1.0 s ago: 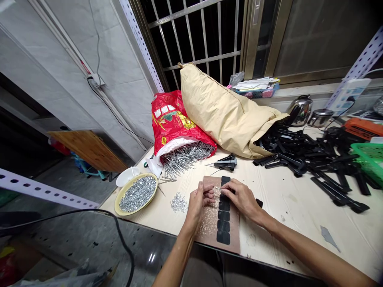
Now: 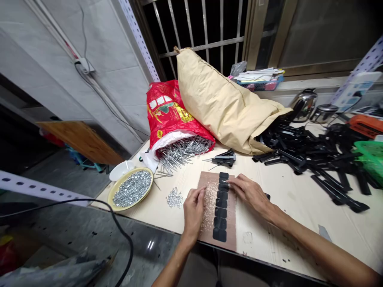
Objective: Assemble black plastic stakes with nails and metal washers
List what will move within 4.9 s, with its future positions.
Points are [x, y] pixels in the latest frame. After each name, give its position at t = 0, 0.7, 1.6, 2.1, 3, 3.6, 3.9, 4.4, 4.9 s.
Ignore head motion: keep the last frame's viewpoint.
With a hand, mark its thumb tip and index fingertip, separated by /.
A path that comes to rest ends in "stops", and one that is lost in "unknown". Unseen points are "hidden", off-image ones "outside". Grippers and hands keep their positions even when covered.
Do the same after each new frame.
black plastic stake with nail: [247, 190] [237, 202] [224, 195] [232, 193] [237, 193] [237, 193] [238, 193] [237, 194] [240, 192]
small metal washer: hidden hidden [196, 189] [204, 185] [210, 185] [212, 186] [213, 185] stops
right hand: [233, 185]/[228, 184] [222, 199]/[219, 197] [210, 191]/[205, 188] [217, 190]/[213, 187] [220, 189]/[219, 189] [220, 188]/[220, 189] [221, 188]/[221, 189] [221, 188]/[221, 191] [226, 187]/[225, 189]

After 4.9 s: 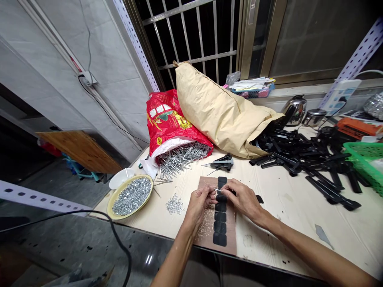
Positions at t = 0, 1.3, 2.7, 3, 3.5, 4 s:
black plastic stake with nail: [238, 195] [237, 197] [241, 196] [248, 189] stops
left hand: [213, 186]/[217, 189] [216, 185]/[217, 187] [220, 186]/[221, 191] [208, 184]/[209, 180] [215, 189]/[218, 181] [222, 192]/[226, 186]
right hand: [224, 190]/[223, 193] [222, 190]/[222, 194] [227, 190]/[228, 196] [232, 185]/[233, 189] [229, 186]/[231, 188] [229, 188]/[232, 191]

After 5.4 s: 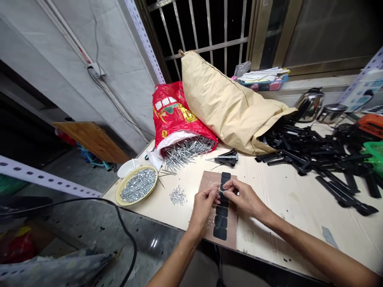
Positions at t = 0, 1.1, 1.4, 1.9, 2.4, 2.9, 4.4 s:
black plastic stake with nail: [238, 194] [251, 197] [252, 200] [246, 202] [241, 203] [225, 195] [239, 193]
small metal washer: hidden hidden hidden hidden hidden [201, 183] [212, 183]
left hand: [216, 188]/[220, 186] [209, 194]/[211, 197] [197, 197]/[199, 198] [175, 189]/[178, 193] [177, 188]/[180, 191] [200, 183]/[199, 184] [213, 181]/[212, 184]
right hand: [227, 190]/[225, 190] [243, 195]/[238, 186] [244, 200]/[239, 190] [239, 204]/[234, 195] [234, 203]/[228, 194] [217, 189]/[210, 185] [223, 186]/[223, 189]

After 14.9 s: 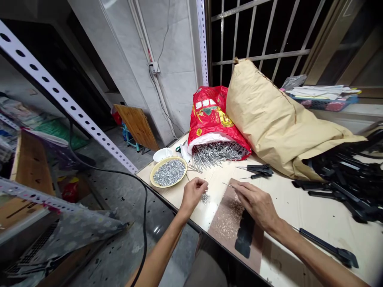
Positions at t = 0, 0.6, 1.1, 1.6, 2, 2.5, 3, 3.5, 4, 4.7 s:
black plastic stake with nail: [251, 197] [254, 199] [256, 200] [259, 201] [263, 205] [271, 211] [273, 210] [274, 212] [277, 213] [289, 209]
small metal washer: [207, 184] [225, 185] [228, 186] [231, 187] [236, 190] [243, 191] [244, 191] [246, 192] hidden hidden
left hand: [208, 184]/[208, 186] [226, 184]/[224, 184] [230, 186]/[229, 186] [233, 188]/[231, 188] [238, 190]/[236, 191] [245, 191]/[242, 191] [245, 191]/[243, 192] [248, 192]/[246, 194] [251, 195]/[246, 198] [246, 189]/[245, 189]
right hand: [239, 193]/[230, 184] [241, 194]/[234, 188] [243, 193]/[243, 195] [242, 194]/[242, 196] [244, 195]/[244, 196] [251, 197]/[249, 199] [251, 198]/[251, 198] [253, 199]/[251, 200] [256, 201]/[254, 202] [271, 198]/[268, 198]

